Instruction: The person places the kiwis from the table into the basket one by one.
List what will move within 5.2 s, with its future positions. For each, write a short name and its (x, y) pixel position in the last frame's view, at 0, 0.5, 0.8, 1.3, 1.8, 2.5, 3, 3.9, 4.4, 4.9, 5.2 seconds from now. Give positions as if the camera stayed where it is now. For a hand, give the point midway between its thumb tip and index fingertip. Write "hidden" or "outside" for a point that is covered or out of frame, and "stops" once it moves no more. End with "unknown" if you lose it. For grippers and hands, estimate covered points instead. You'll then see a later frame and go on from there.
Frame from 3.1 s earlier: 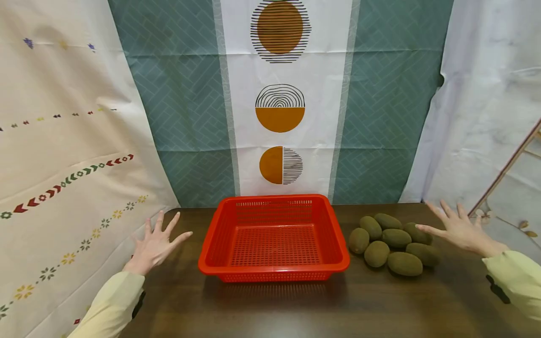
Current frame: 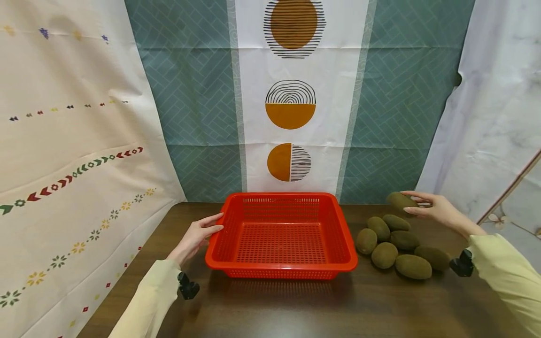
brown kiwi: (402, 204) (359, 196) (329, 203) (295, 211) (268, 227) (251, 244) (249, 248) (245, 254) stops
right hand: (404, 200) (360, 195) (331, 199) (294, 209) (264, 225) (246, 239) (243, 243) (241, 250) (257, 236) (277, 221) (293, 213)

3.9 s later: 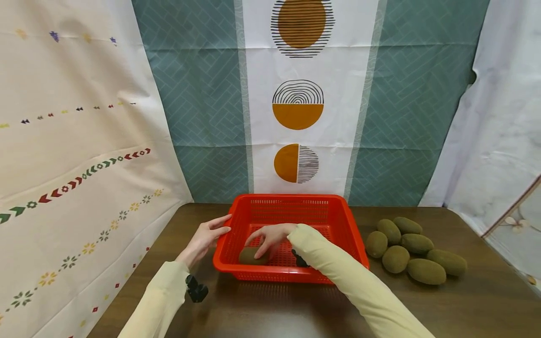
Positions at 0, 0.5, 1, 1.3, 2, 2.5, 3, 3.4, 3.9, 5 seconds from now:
brown kiwi: (447, 261) (447, 261) (447, 261) (447, 261) (447, 261) (447, 261) (447, 261) (447, 261) hidden (422, 229)
right hand: (249, 252) (265, 238) (285, 223) (302, 215) (365, 207) (406, 226) (434, 243) (442, 252) unknown

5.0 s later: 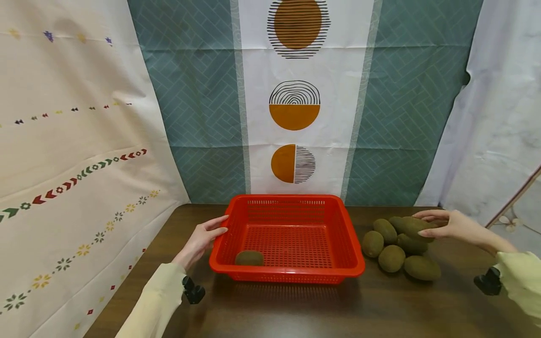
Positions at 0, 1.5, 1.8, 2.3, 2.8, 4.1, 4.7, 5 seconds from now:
brown kiwi: (418, 228) (307, 210) (292, 215) (271, 226) (258, 235) (253, 243) stops
right hand: (418, 225) (306, 207) (291, 212) (267, 224) (252, 233) (252, 233) (275, 204) (300, 196)

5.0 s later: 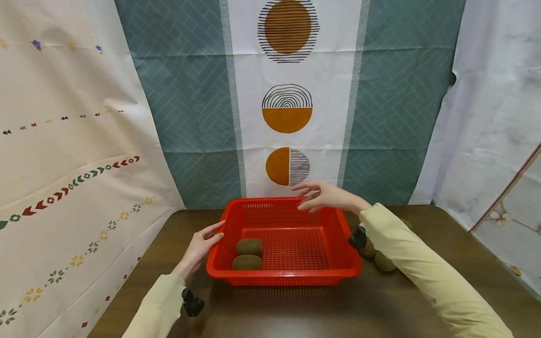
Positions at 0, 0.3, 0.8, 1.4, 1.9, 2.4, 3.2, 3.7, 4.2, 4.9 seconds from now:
brown kiwi: (407, 242) (407, 242) (407, 242) (407, 242) (407, 242) (407, 242) (412, 236) (394, 219) (354, 201) (292, 200)
right hand: (294, 198) (328, 195) (380, 208) (411, 228) (413, 238) (411, 240) (417, 235) (399, 215) (356, 200) (293, 199)

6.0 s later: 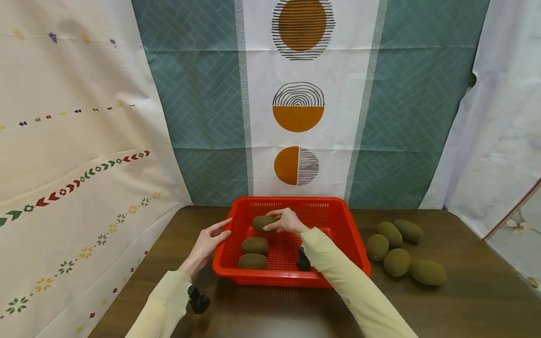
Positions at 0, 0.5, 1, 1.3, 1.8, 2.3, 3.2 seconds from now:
brown kiwi: (265, 223) (261, 227) (258, 232) stops
right hand: (262, 222) (259, 226) (257, 230) (257, 228) (262, 220) (269, 210) (349, 196)

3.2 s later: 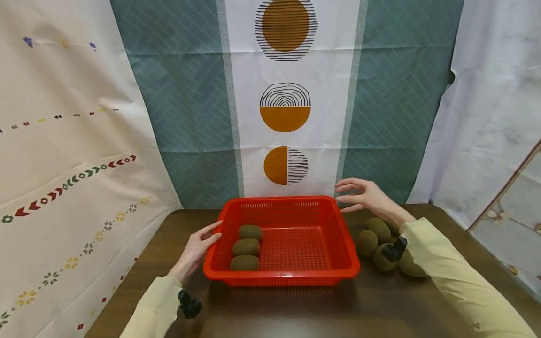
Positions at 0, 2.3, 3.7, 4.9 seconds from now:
brown kiwi: (412, 266) (420, 269) (341, 221) (277, 248)
right hand: (337, 194) (419, 261) (339, 215) (272, 244)

